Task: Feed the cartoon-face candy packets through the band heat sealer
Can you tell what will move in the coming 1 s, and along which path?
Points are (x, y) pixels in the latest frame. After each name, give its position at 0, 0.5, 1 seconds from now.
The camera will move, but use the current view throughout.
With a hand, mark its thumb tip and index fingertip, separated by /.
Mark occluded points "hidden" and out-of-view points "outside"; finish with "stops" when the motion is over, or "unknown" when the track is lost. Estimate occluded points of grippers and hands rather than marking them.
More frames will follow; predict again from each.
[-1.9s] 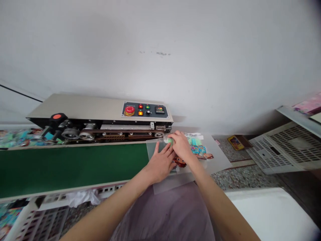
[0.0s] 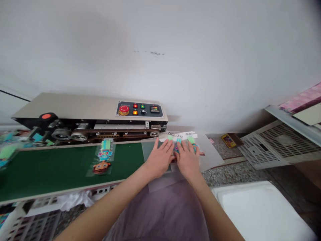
green cartoon-face candy packet: (170, 149) (156, 151) (110, 156)
green cartoon-face candy packet: (180, 147) (167, 149) (168, 153)
left hand: (172, 157)/(174, 146) (163, 159)/(161, 147) (177, 159)/(175, 147)
right hand: (177, 151)/(178, 143) (168, 153)/(167, 144) (192, 150)/(190, 143)

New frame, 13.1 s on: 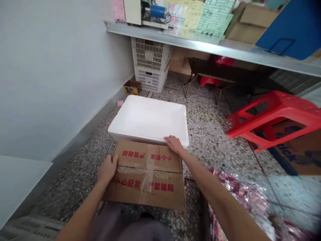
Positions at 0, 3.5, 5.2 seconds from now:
white foam box: (150, 120) (166, 119) (166, 119)
clear tray of pink candy packets: (241, 204) (155, 170) (141, 182)
left hand: (117, 154)/(114, 159) (115, 170)/(112, 169) (90, 197)/(87, 195)
right hand: (167, 140)/(165, 137) (177, 141)/(181, 145) (162, 146)/(165, 144)

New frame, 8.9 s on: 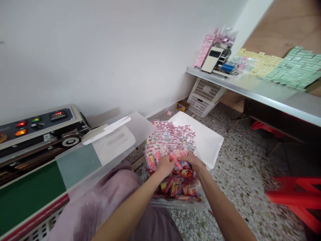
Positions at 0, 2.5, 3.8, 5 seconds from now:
bunch of pink candy packets: (180, 164) (157, 136) (121, 140) (109, 146)
left hand: (173, 161)/(172, 162) (147, 154)/(140, 137) unknown
right hand: (177, 156)/(178, 153) (142, 139)/(147, 127) (110, 137)/(116, 131) (86, 132)/(89, 135)

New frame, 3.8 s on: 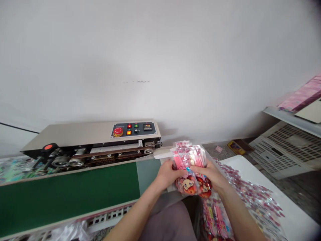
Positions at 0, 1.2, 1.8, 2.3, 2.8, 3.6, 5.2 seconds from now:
bunch of pink candy packets: (191, 171) (183, 174) (184, 175) (185, 172) (191, 171) stops
pink cartoon-face candy packet: hidden (162, 171) (163, 177) (161, 173) (149, 170) (55, 192) hidden
pink cartoon-face candy packet: hidden hidden hidden hidden (168, 172) (164, 176) hidden
pink cartoon-face candy packet: hidden hidden hidden hidden hidden (173, 171) (61, 190)
right hand: (189, 167)/(188, 159) (171, 151)/(170, 154) (168, 152)/(168, 155) (174, 158)/(169, 156) (169, 172)/(167, 162) (173, 172)/(173, 162) (166, 155)/(166, 157)

